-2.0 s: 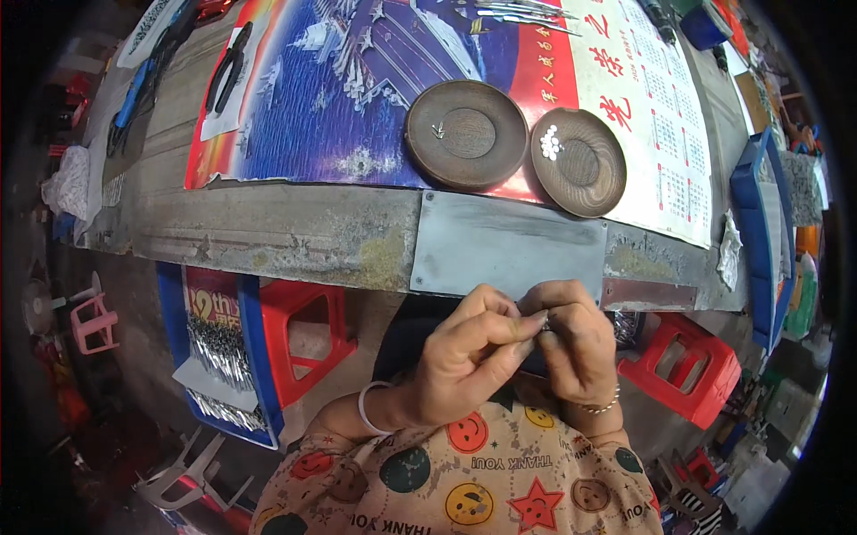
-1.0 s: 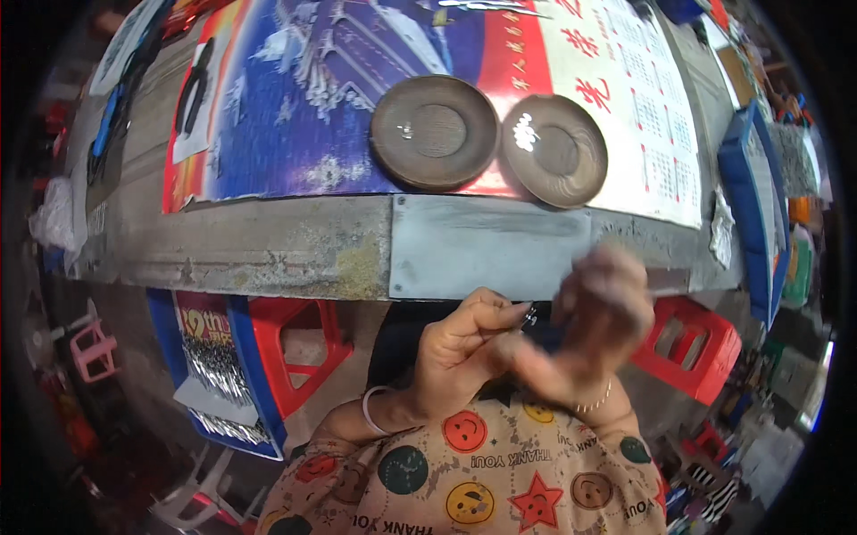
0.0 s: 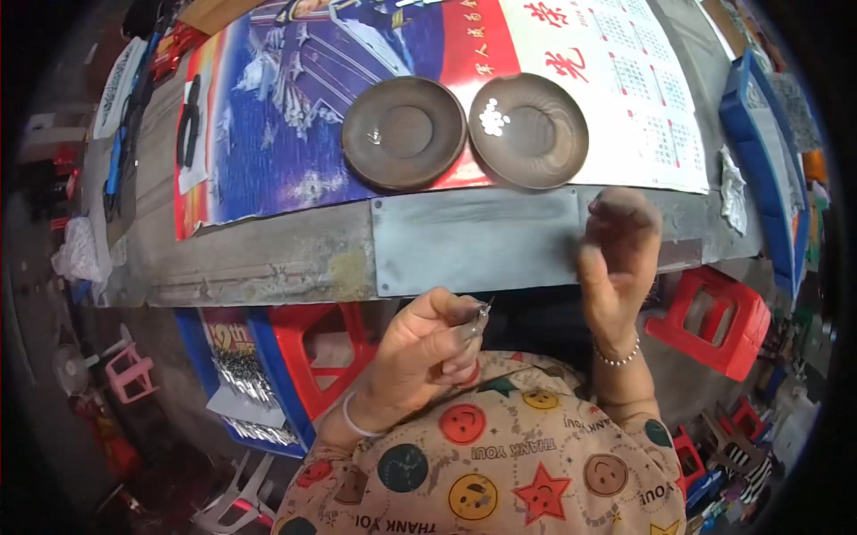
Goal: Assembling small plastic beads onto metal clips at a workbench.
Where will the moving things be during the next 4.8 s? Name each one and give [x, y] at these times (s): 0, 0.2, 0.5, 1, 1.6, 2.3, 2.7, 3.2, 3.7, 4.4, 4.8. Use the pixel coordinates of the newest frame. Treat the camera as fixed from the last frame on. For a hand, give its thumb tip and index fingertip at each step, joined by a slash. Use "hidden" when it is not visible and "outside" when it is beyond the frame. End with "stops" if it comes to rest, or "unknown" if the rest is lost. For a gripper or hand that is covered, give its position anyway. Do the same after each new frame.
slim silver metal clip: [481, 314] [456, 299] [444, 238] [485, 272] [467, 347] [470, 337] [468, 329] [447, 237] [424, 227] [442, 227] [456, 284]
left hand: [461, 336]/[464, 311] [433, 307]/[450, 288] [423, 255]/[441, 234] [462, 283]/[484, 266] [453, 336]/[483, 333] [459, 330]/[485, 326] [453, 322]/[479, 321] [429, 247]/[452, 226] [412, 247]/[436, 225] [407, 249]/[437, 226] [434, 313]/[454, 266]
right hand: [570, 251]/[609, 205] [582, 252]/[595, 231] [579, 254]/[586, 247] [545, 280]/[547, 264] [482, 318]/[493, 317] [482, 312]/[495, 310] [487, 301]/[492, 306] [562, 269]/[568, 265] [560, 279]/[570, 271] [549, 285]/[560, 280] [480, 333]/[488, 316]

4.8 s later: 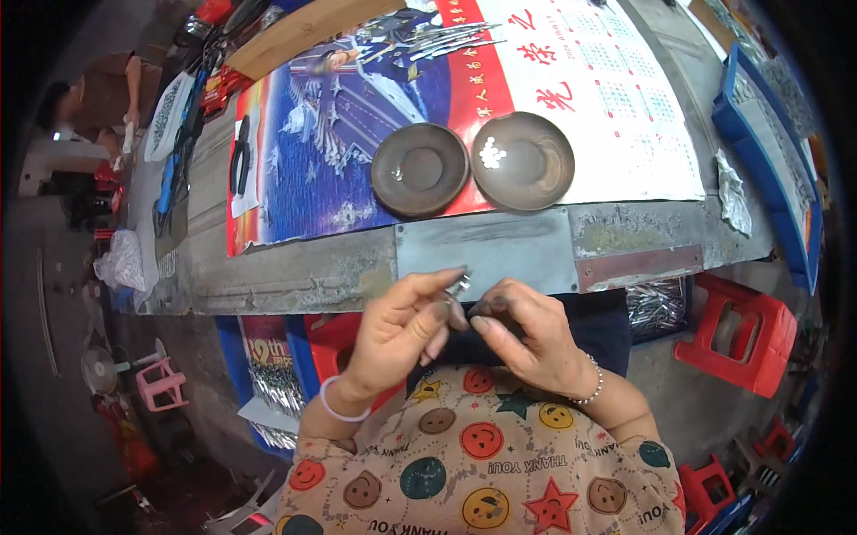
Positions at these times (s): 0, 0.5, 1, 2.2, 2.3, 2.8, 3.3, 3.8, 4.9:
slim silver metal clip: [458, 285] [483, 330] [483, 331] [487, 334] [489, 337] [484, 333] [509, 331] [486, 322] [496, 339]
left hand: [440, 308]/[457, 271] [477, 353]/[475, 322] [479, 362]/[469, 333] [478, 357]/[475, 329] [478, 358]/[475, 331] [476, 354]/[474, 332] [491, 358]/[504, 323] [477, 348]/[470, 326] [486, 361]/[479, 317]
right hand: [480, 327]/[486, 313] [476, 336]/[488, 322] [470, 339]/[485, 336] [487, 338]/[492, 333] [489, 338]/[493, 333] [482, 336]/[490, 328] [506, 332]/[512, 327] [479, 334]/[487, 322] [497, 337]/[500, 331]

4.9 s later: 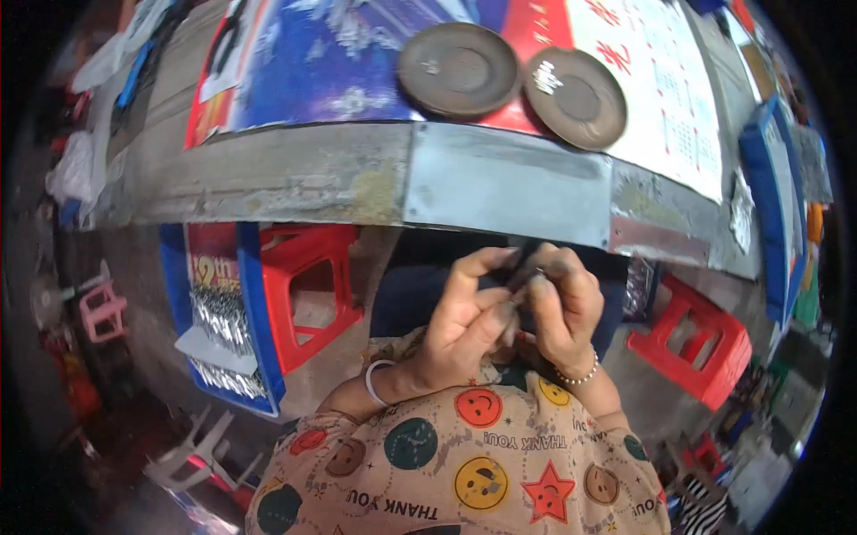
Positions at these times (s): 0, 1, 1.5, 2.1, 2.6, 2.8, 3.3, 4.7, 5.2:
slim silver metal clip: [524, 285] [199, 303] hidden hidden hidden hidden hidden hidden hidden
slim silver metal clip: hidden hidden hidden outside [365, 88] [380, 208] [430, 260] [506, 239] [519, 255]
left hand: [507, 309]/[506, 255] [199, 303]/[196, 297] [254, 159]/[264, 138] outside [347, 88]/[343, 81] [369, 221]/[360, 205] [414, 279]/[428, 248] [468, 254]/[483, 231] [481, 267]/[496, 244]
right hand: [527, 283]/[529, 277] [446, 280]/[457, 275] [464, 317]/[482, 300] [540, 305]/[546, 295] [587, 237]/[602, 217] [537, 114]/[537, 102] [462, 77]/[459, 66] [514, 216]/[516, 219] [529, 239]/[537, 239]

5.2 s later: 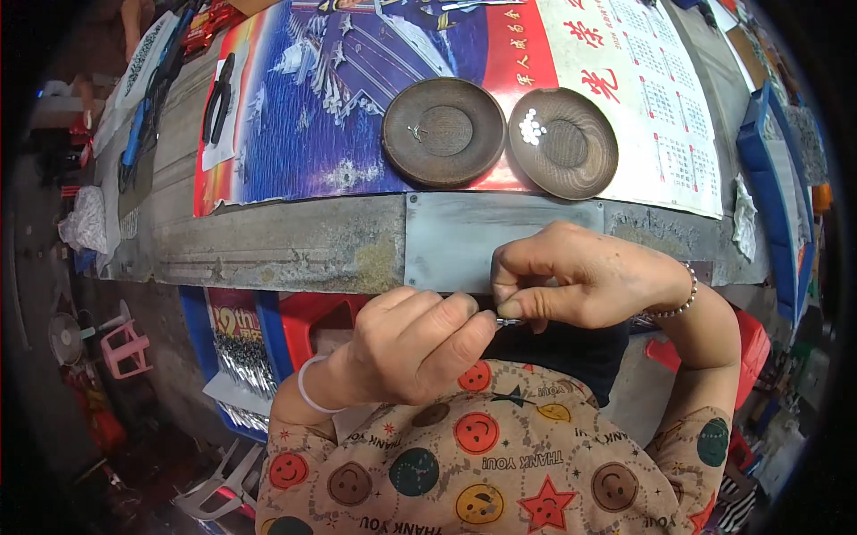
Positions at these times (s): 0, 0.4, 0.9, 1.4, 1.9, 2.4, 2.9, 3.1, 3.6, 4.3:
slim silver metal clip: [505, 321] [483, 298] [494, 292] [497, 271] [525, 286] [561, 318] [537, 322] [526, 323] [533, 313] [470, 290]
left hand: [471, 334]/[481, 316] [472, 327]/[480, 311] [479, 299]/[492, 280] [485, 292]/[502, 260] [509, 310]/[524, 272] [543, 339]/[552, 316] [507, 360]/[515, 336] [512, 350]/[521, 328] [520, 339]/[531, 307] [446, 307]/[464, 285]
right hand: [511, 310]/[522, 303] [529, 330]/[525, 313] [565, 138]/[568, 126] [569, 236]/[574, 203] [535, 305]/[543, 291] [559, 310]/[575, 278] [525, 328]/[535, 327] [520, 327]/[532, 320] [575, 237]/[635, 188] [602, 267]/[636, 235]

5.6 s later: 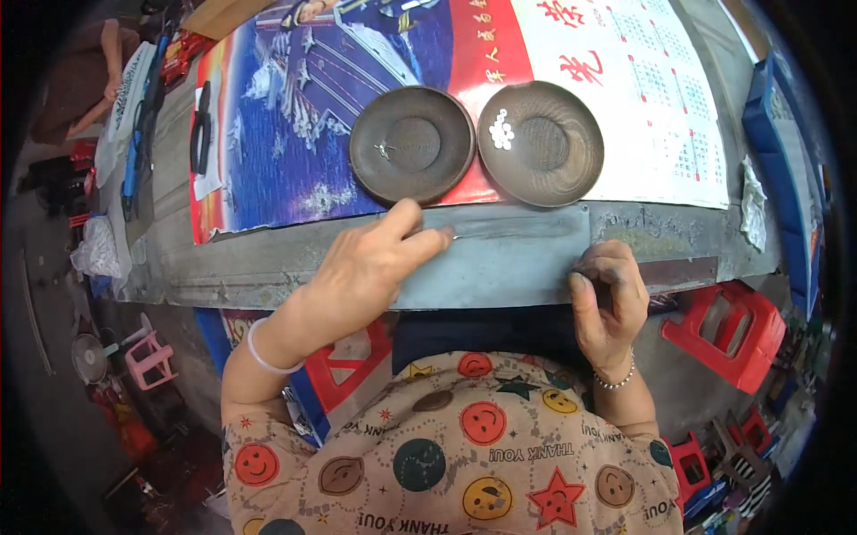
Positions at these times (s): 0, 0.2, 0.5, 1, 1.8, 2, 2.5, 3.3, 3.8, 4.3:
slim silver metal clip: [450, 238] [439, 239] [438, 280] [421, 296] [459, 312] [468, 321] [480, 321] [477, 329] [474, 322] [472, 335]
left hand: [404, 257]/[441, 236] [406, 264]/[436, 241] [417, 298]/[441, 255] [399, 316]/[418, 285] [445, 342]/[441, 304] [457, 351]/[451, 314] [475, 351]/[467, 326] [470, 354]/[461, 328] [470, 359]/[461, 323] [463, 363]/[458, 334]
right hand: [571, 277]/[587, 270] [517, 328]/[535, 315] [458, 337]/[470, 320] [426, 313]/[439, 303] [434, 321]/[458, 309] [448, 329]/[469, 324] [469, 331]/[490, 330] [479, 336]/[495, 326] [470, 328]/[482, 319] [473, 344]/[483, 334]

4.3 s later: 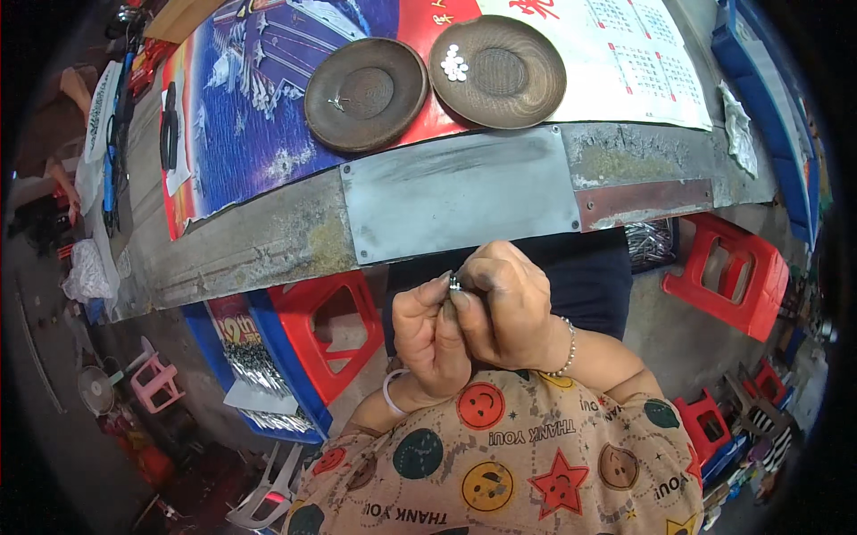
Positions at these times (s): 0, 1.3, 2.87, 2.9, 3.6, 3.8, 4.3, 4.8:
slim silver metal clip: [453, 282] [480, 278] [448, 291] [445, 289] [449, 310] [443, 308] [253, 335] hidden
left hand: [448, 316]/[437, 284] [471, 318]/[476, 268] [438, 324]/[423, 298] [437, 322]/[422, 297] [443, 341]/[435, 298] [432, 336]/[425, 297] [264, 349]/[255, 337] [229, 373]/[222, 365]
right hand: [455, 292]/[463, 276] [488, 269]/[488, 264] [435, 305]/[442, 294] [435, 305]/[442, 294] [444, 316]/[449, 304] [447, 311]/[442, 301] [448, 284]/[446, 282] [430, 327]/[444, 311]

